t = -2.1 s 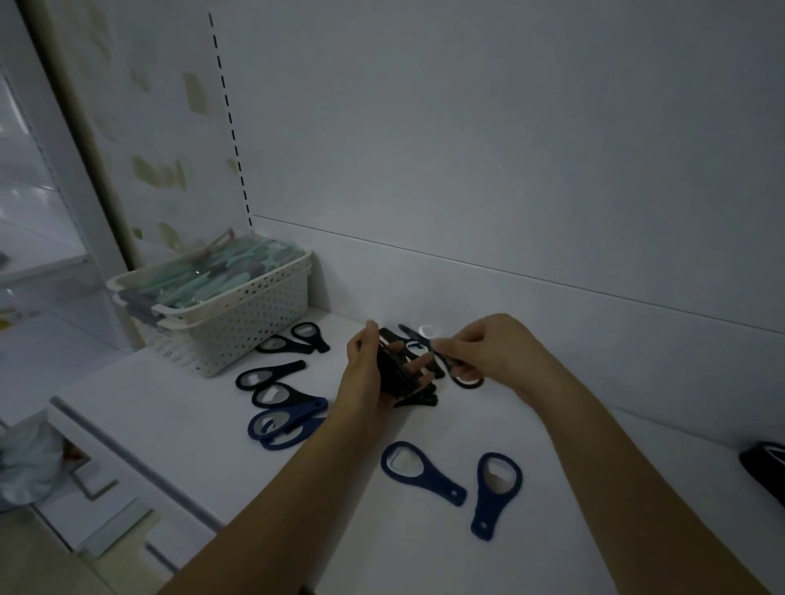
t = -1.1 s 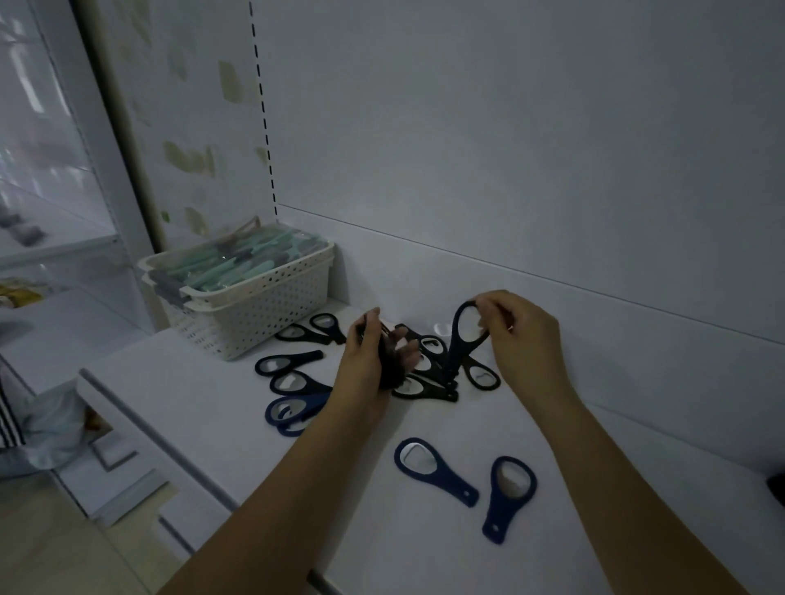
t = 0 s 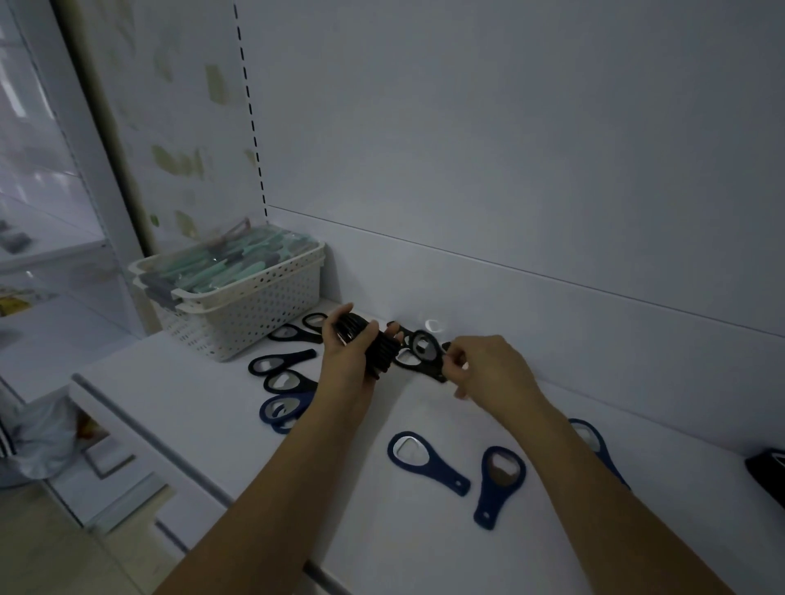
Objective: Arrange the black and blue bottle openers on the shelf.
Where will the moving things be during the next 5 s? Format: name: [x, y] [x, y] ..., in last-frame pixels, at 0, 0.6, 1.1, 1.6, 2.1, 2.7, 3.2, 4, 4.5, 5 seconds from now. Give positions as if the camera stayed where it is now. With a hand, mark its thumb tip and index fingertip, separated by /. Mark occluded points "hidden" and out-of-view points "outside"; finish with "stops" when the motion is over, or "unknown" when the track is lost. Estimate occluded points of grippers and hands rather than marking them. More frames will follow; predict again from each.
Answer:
stack of black bottle openers: [368, 342] [388, 352] [464, 367] [750, 527] [720, 468] outside outside outside hidden hidden
black bottle opener: [280, 362] [280, 362] [280, 362] [280, 362] [280, 362] [280, 362] [280, 362] [280, 362] [288, 354] [335, 335]
black bottle opener: hidden hidden hidden [429, 365] [429, 365] [429, 365] [429, 365] [429, 365] [410, 358] [417, 350]
left hand: [378, 327]/[358, 304] [382, 314]/[385, 309] [448, 330]/[453, 325] [727, 568]/[748, 521] [684, 485]/[658, 455] [765, 455]/[735, 485] [760, 439]/[748, 466] [381, 411]/[370, 382] [276, 361]/[275, 362] [335, 332]/[344, 331]
right hand: [445, 357]/[450, 368] [416, 345]/[419, 365] [448, 386]/[443, 399] [736, 550]/[768, 544] outside outside outside [502, 399]/[513, 359] [404, 363]/[421, 349] [422, 358]/[417, 347]

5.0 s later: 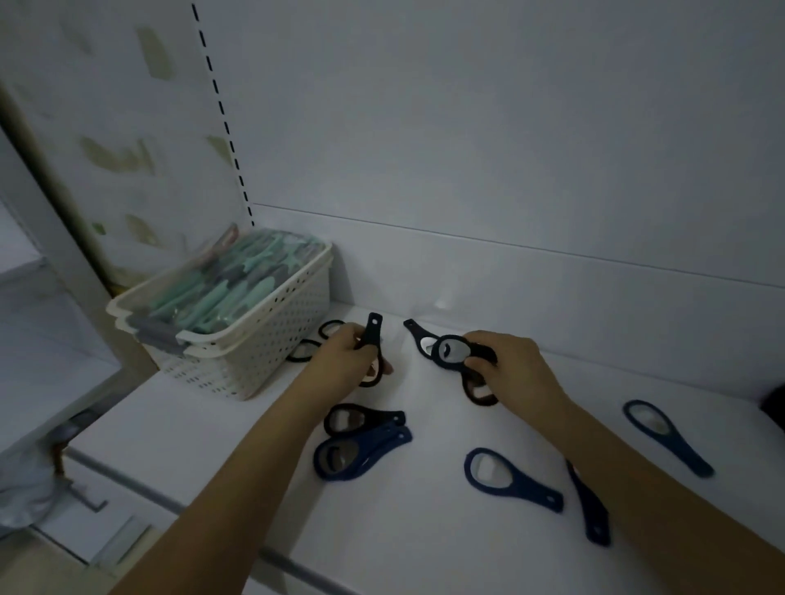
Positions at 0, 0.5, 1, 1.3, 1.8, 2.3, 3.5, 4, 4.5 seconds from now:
black bottle opener: [370, 350] [432, 364] [433, 345] [399, 317] [415, 327] [374, 316] [294, 367] [345, 363] [385, 369]
black bottle opener: [462, 352] [451, 343] [440, 349] hidden hidden hidden hidden hidden hidden
black bottle opener: [478, 388] [478, 388] [478, 388] [470, 382] [414, 327] hidden hidden hidden hidden
black bottle opener: [304, 351] [304, 351] [304, 351] [304, 351] [304, 351] [304, 351] [354, 350] [412, 328] [404, 331]
black bottle opener: [332, 330] [332, 330] [332, 330] [332, 330] [332, 330] [332, 330] [363, 338] [432, 342] [426, 353]
left hand: [371, 346]/[379, 343] [441, 312]/[459, 350] [440, 352]/[467, 349] [418, 316]/[433, 318] [424, 307]/[445, 318] [388, 304]/[395, 310] [317, 352]/[326, 352] [365, 354]/[371, 360] [391, 326]/[426, 360]
right hand: [468, 359]/[460, 348] [452, 350]/[437, 316] [455, 312]/[457, 275] [454, 389]/[487, 379] [456, 292]/[444, 297] [436, 326]/[445, 345] [377, 343]/[374, 346] [434, 338]/[429, 336] [433, 336]/[422, 321]

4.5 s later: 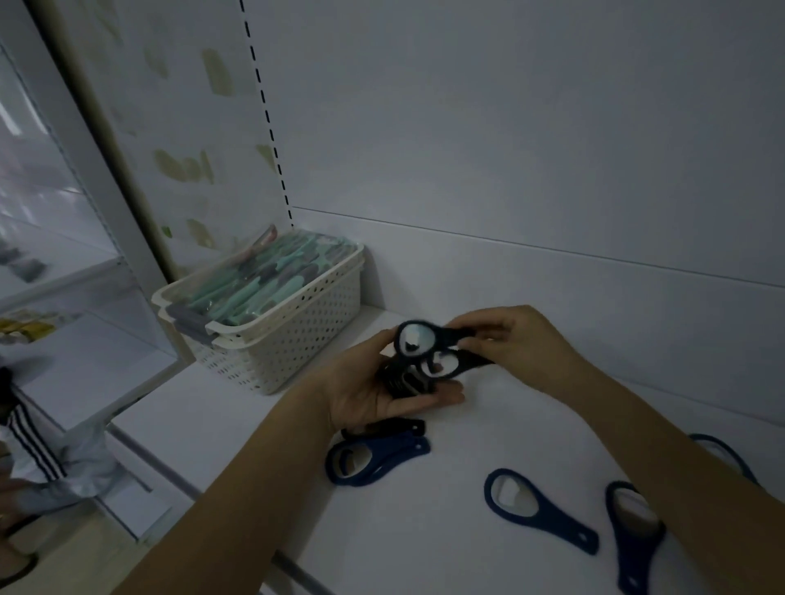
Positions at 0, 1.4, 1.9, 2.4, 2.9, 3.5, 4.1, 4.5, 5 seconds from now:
black bottle opener: [405, 374] [338, 333] [511, 387] [660, 415] outside outside outside outside outside
black bottle opener: [388, 428] [412, 394] [535, 388] hidden hidden hidden hidden hidden hidden
left hand: [415, 331]/[451, 369] [356, 331]/[360, 323] [542, 385]/[555, 388] [724, 444]/[719, 438] outside outside outside outside [661, 558]/[734, 520]
right hand: [460, 344]/[447, 327] [432, 408]/[438, 401] [554, 342]/[566, 323] [732, 453]/[752, 450] outside/[780, 394] outside outside outside [757, 500]/[776, 479]

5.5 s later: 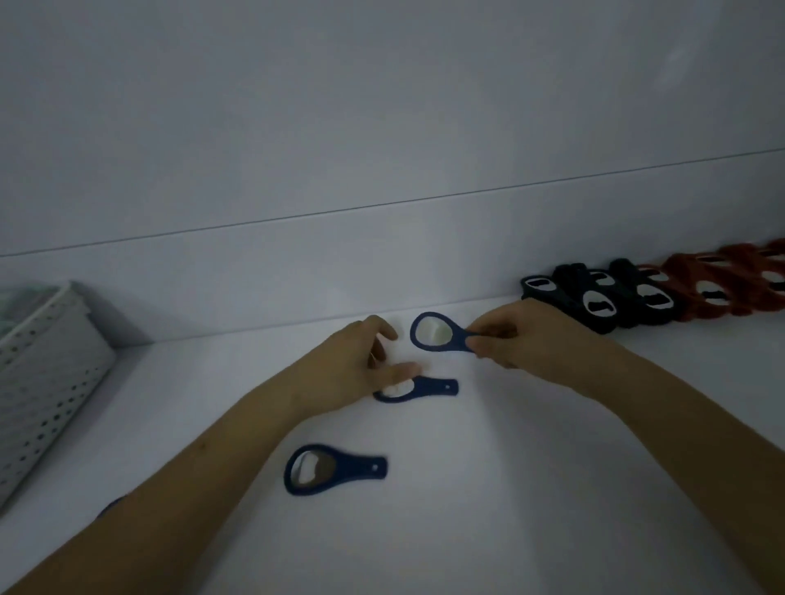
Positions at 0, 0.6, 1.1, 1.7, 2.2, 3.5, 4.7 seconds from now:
blue bottle opener: [334, 469] [334, 469] [365, 406] [354, 412] [353, 415] [381, 410] [433, 381]
blue bottle opener: [415, 388] [392, 386] [355, 405] [346, 414] [348, 415] [379, 409] [433, 381]
blue bottle opener: [448, 334] [392, 382] [352, 402] [345, 411] [347, 412] [379, 406] [433, 378]
blue bottle opener: [106, 542] [106, 542] [106, 542] [113, 543] [235, 447] [368, 407] [430, 380]
blue bottle opener: [209, 502] [209, 502] [209, 502] [188, 509] [271, 431] [380, 401] [434, 375]
left hand: [422, 368]/[402, 338] [360, 409]/[360, 348] [337, 429]/[343, 385] [190, 532]/[193, 495] [266, 450]/[272, 425] [363, 419]/[373, 377] [405, 377]/[392, 332]
right hand: [465, 338]/[464, 346] [395, 399]/[397, 380] [403, 353]/[385, 362] [357, 427]/[344, 397] [360, 413]/[350, 387] [375, 422]/[388, 395] [461, 407]/[469, 356]

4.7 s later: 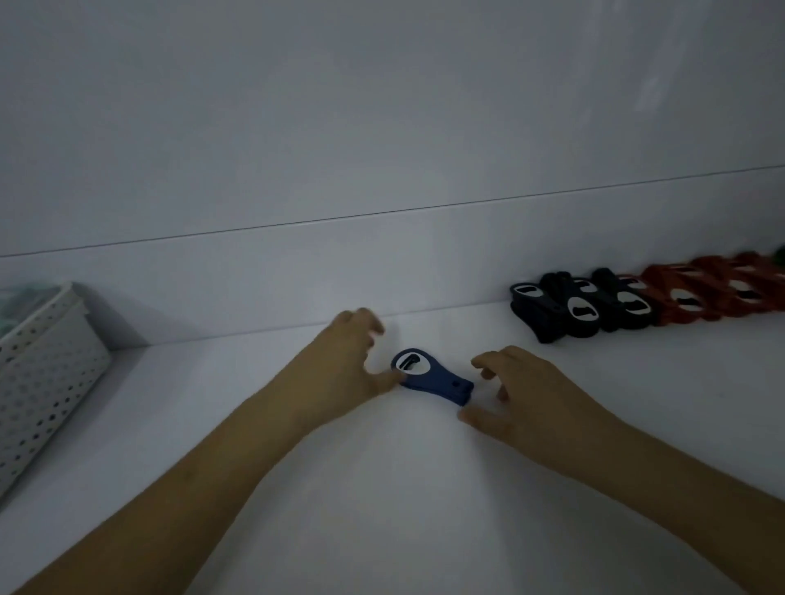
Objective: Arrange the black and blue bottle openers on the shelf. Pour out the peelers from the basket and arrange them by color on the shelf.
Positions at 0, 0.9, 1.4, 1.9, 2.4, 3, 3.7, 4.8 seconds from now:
blue bottle opener: [432, 379] [495, 314] [506, 322] [509, 322] [482, 339] [508, 320] [527, 315] [527, 315]
blue bottle opener: [432, 378] [495, 313] [507, 321] [509, 321] [482, 337] [508, 319] [527, 315] [527, 315]
blue bottle opener: [432, 375] [495, 311] [507, 320] [510, 320] [482, 336] [508, 318] [527, 314] [527, 314]
blue bottle opener: [432, 373] [497, 308] [508, 317] [511, 318] [483, 335] [509, 317] [527, 314] [527, 314]
blue bottle opener: [432, 374] [497, 309] [508, 318] [510, 319] [483, 336] [509, 318] [527, 314] [527, 314]
white perforated plastic basket: [47, 374] [47, 374] [47, 374] [47, 374] [47, 374] [47, 374] [47, 374] outside
bunch of wrapped peelers: [24, 304] [24, 304] [24, 304] [24, 304] [24, 304] [24, 304] [24, 304] outside
left hand: [404, 377]/[391, 335] [494, 357]/[495, 331] [505, 329]/[512, 297] [510, 325]/[514, 299] [516, 328]/[480, 315] [521, 340]/[496, 335] [289, 365]/[291, 339] outside
right hand: [457, 406]/[464, 358] [547, 417]/[530, 370] [547, 416]/[534, 370] [547, 416]/[534, 369] [545, 416]/[534, 371] [549, 416]/[535, 373] [314, 303]/[320, 268] [71, 315]/[92, 295]

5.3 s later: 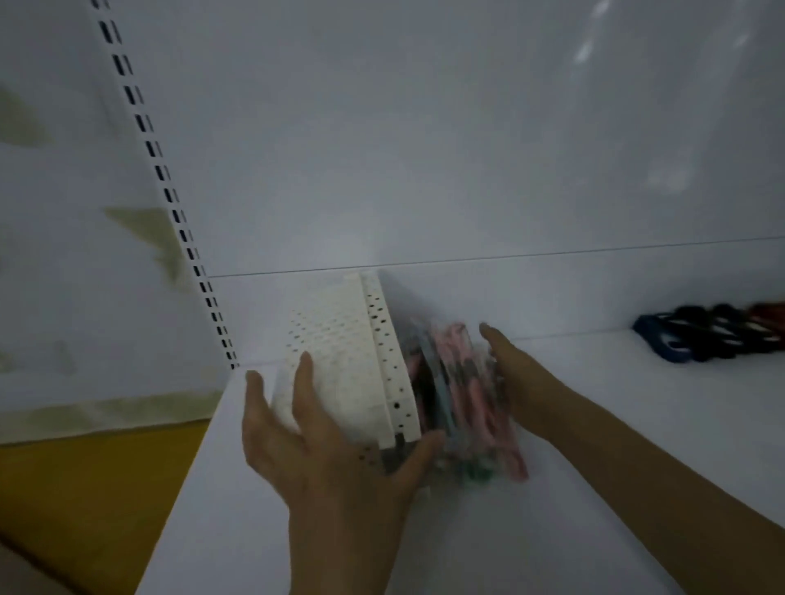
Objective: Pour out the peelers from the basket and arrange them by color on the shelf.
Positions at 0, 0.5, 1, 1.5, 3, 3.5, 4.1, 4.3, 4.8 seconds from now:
white perforated plastic basket: [350, 368] [422, 363] [427, 364] [335, 382] [285, 401] stops
bunch of wrapped peelers: [460, 399] [495, 458] [507, 417] [496, 382] [525, 396] [530, 386] [522, 386] stops
pink wrapped peeler: hidden hidden hidden hidden [504, 324] [515, 314] [569, 327] [548, 329] [585, 320]
right hand: [467, 323]/[456, 353] [466, 335]/[474, 336] [499, 330]/[487, 302] [377, 434]/[360, 411] [520, 342]/[528, 316] [548, 323]/[547, 346] [630, 343]/[667, 384] [590, 386]/[615, 398] [624, 403]/[659, 399]

